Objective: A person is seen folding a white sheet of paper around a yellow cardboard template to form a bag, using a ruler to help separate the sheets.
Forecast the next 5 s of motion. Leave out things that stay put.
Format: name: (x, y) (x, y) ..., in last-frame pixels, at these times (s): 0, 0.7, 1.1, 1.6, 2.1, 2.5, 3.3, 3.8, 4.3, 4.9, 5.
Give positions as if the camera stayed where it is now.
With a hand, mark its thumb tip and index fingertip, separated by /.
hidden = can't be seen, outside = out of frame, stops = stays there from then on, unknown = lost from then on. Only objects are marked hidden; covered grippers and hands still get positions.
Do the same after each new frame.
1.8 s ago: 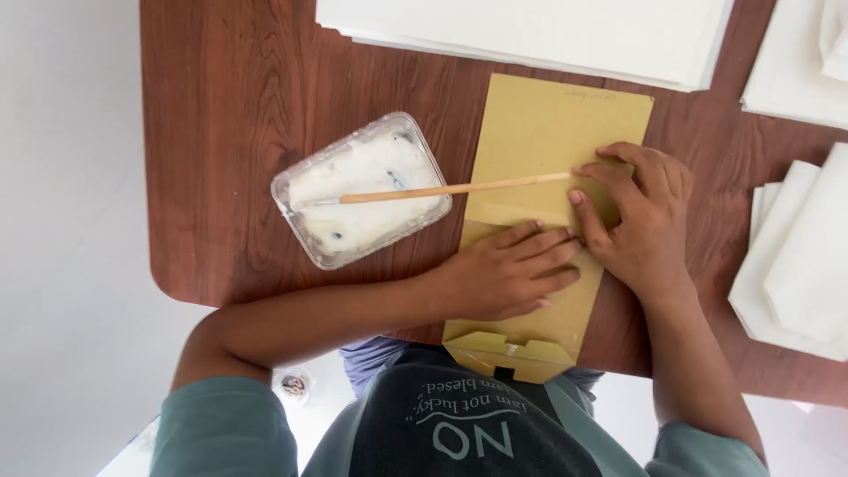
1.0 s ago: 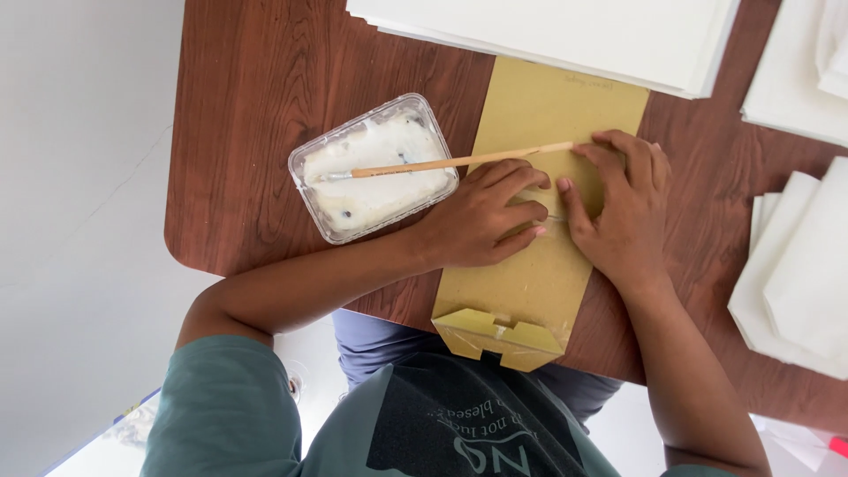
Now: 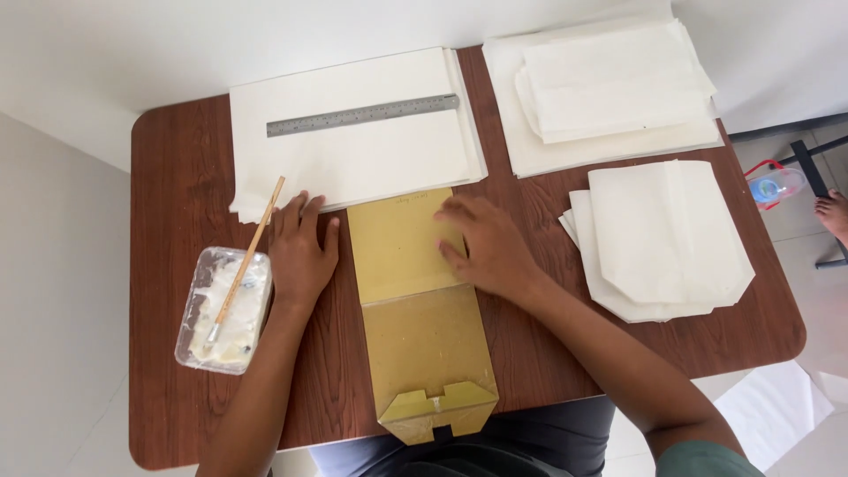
steel ruler: (363, 115) (363, 115) (332, 100) (343, 91) (335, 72) (353, 60) (356, 69) (354, 66) (361, 71) (372, 74) (377, 71)
left hand: (335, 220)/(321, 200) (403, 196)/(405, 172) (400, 188)/(405, 174) (393, 183)/(395, 179) (404, 191)/(407, 181) (394, 184)/(395, 181) (394, 188)/(395, 186) (397, 183)/(384, 177) (394, 177)/(395, 172) stops
right hand: (441, 245)/(439, 219) (429, 133)/(429, 108) (429, 125)/(430, 107) (435, 128)/(435, 130) (449, 111)/(449, 128) (459, 105)/(459, 121) (454, 108)/(456, 125) (456, 109)/(458, 127) stops

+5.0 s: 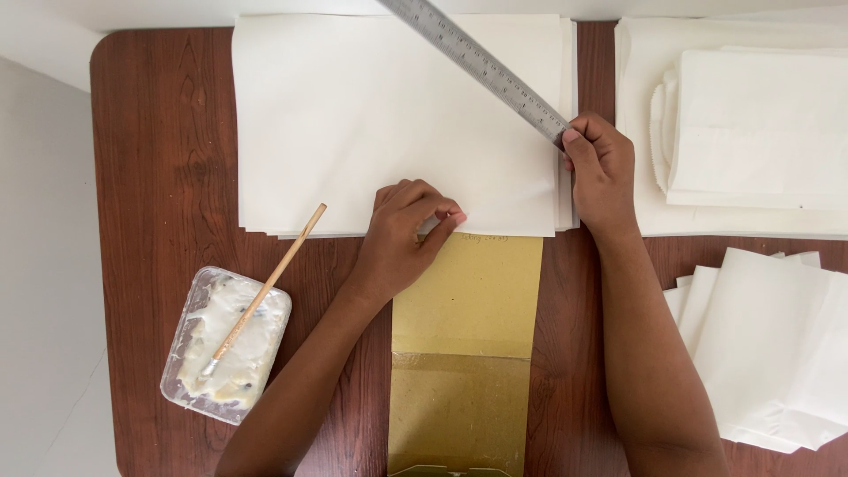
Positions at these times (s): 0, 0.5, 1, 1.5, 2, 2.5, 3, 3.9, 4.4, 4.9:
clear plastic glue tub with brush: (227, 344) (227, 344) (227, 344) (227, 344) (227, 344) (227, 344) (227, 344) (179, 273) (166, 255) (166, 255)
yellow cardboard template: (462, 362) (462, 362) (462, 362) (462, 362) (462, 362) (462, 362) (462, 362) (462, 362) (462, 362) (458, 424)
steel ruler: (470, 58) (568, 48) (682, 144) (793, 237) (807, 296) (788, 290) stops
white sheet of paper: (396, 126) (367, 109) (339, 283) (419, 408) (475, 396) (486, 467) (544, 425) (525, 365) (540, 366) (580, 397)
left hand: (457, 219)/(460, 214) (386, 205)/(388, 204) (392, 424)/(361, 419) outside (545, 467)/(548, 472) outside (347, 443)/(290, 432) (228, 329)/(84, 325) (344, 457)/(300, 396) outside
right hand: (571, 126)/(567, 156) (613, 109)/(600, 152) (825, 146)/(824, 176) outside (791, 426)/(806, 431) outside/(602, 411) (652, 453)/(675, 406) (639, 415)/(669, 378) (670, 405)/(676, 395) (724, 446)/(719, 428)

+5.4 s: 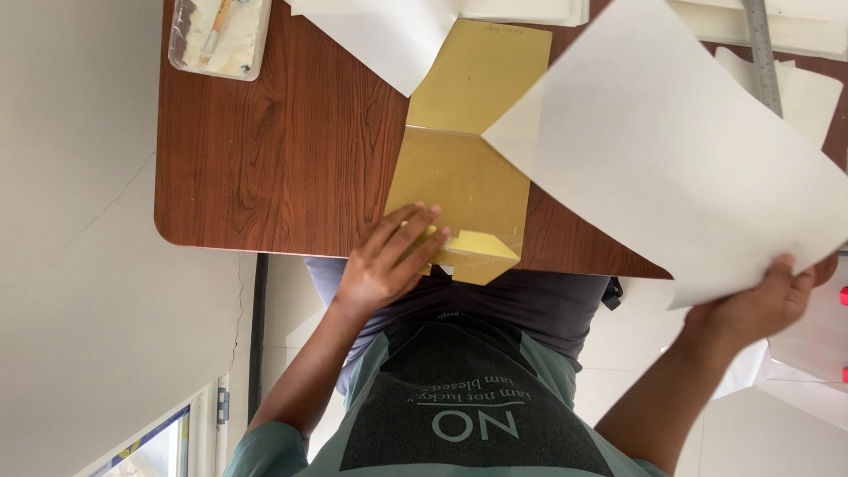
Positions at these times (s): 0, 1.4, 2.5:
yellow cardboard template: (469, 148) (485, 163) (476, 161)
white sheet of paper: (676, 152) (401, 140) (401, 140)
white sheet of paper: (391, 32) (391, 32) outside
left hand: (426, 243)/(445, 230) (438, 203)/(428, 181) (339, 20)/outside
right hand: (780, 254)/(820, 229) (541, 147)/(548, 123) (518, 142)/(534, 98)

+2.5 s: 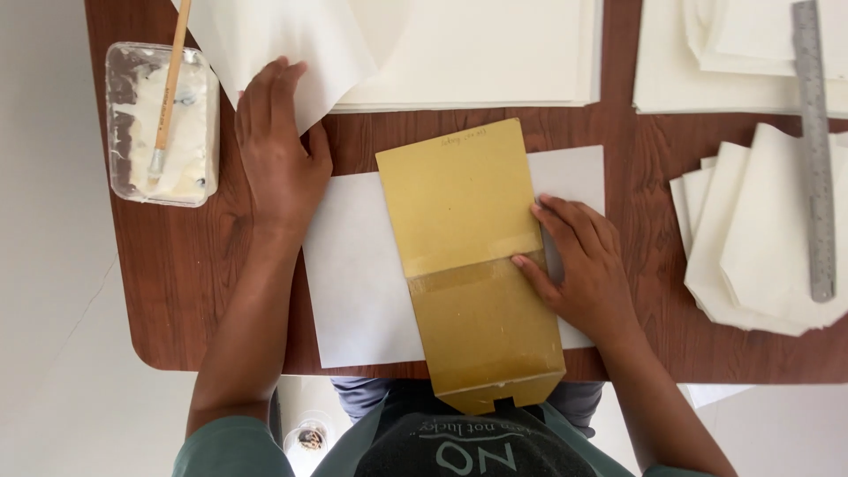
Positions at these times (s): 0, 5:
left hand: (295, 130)/(302, 69) (407, 288)/(402, 237)

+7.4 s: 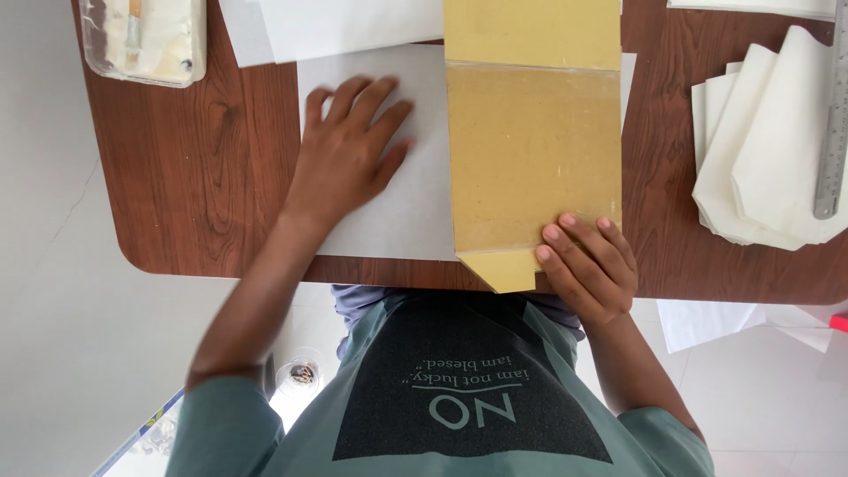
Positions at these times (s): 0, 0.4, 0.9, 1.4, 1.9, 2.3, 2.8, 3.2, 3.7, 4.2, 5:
yellow cardboard template: (533, 86) (546, 90) (516, 101) (502, 81) (504, 66) (503, 65) (502, 65) (505, 56) stops
white sheet of paper: (427, 159) (427, 159) (415, 161) (411, 165) stops
white sheet of paper: (347, 27) outside outside stops
left hand: (407, 139)/(407, 105) (420, 18)/outside (400, 138)/(389, 74) (401, 143)/(388, 80) (402, 149)/(396, 89) (403, 148)/(396, 87) (403, 148)/(396, 87) (404, 148)/(396, 88) (393, 141)/(382, 81) (370, 127)/(310, 53) (355, 153)/(322, 81)
right hand: (547, 258)/(533, 251) (558, 261)/(552, 263) (514, 261)/(514, 261) (504, 248)/(492, 214) (514, 243)/(502, 203) (518, 238)/(506, 203) (517, 237)/(507, 205) (516, 237)/(508, 208) (516, 237)/(508, 209) (519, 237)/(514, 207) (514, 240)/(507, 209)

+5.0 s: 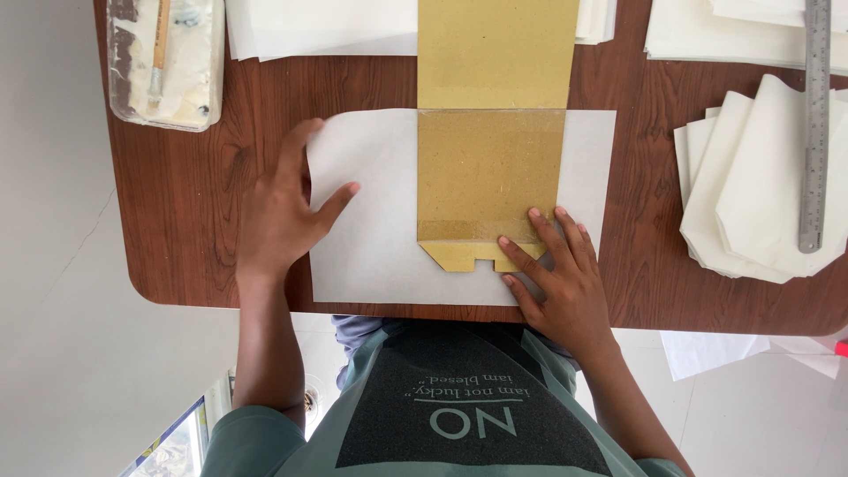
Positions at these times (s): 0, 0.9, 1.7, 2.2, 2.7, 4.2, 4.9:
white sheet of paper: (404, 208) (495, 214) (494, 212) (494, 213) (493, 210) stops
left hand: (353, 192)/(323, 128) (492, 231)/(521, 194) (501, 223)/(527, 172) (494, 199)/(512, 146) (461, 151)/(503, 138) (509, 209)/(513, 122) (507, 216)/(512, 117)
right hand: (505, 274)/(498, 244) (515, 277)/(523, 226) (522, 275)/(521, 230) (522, 273)/(514, 236) (501, 262)/(491, 237) (594, 201)/(624, 174) (555, 207)/(621, 161)

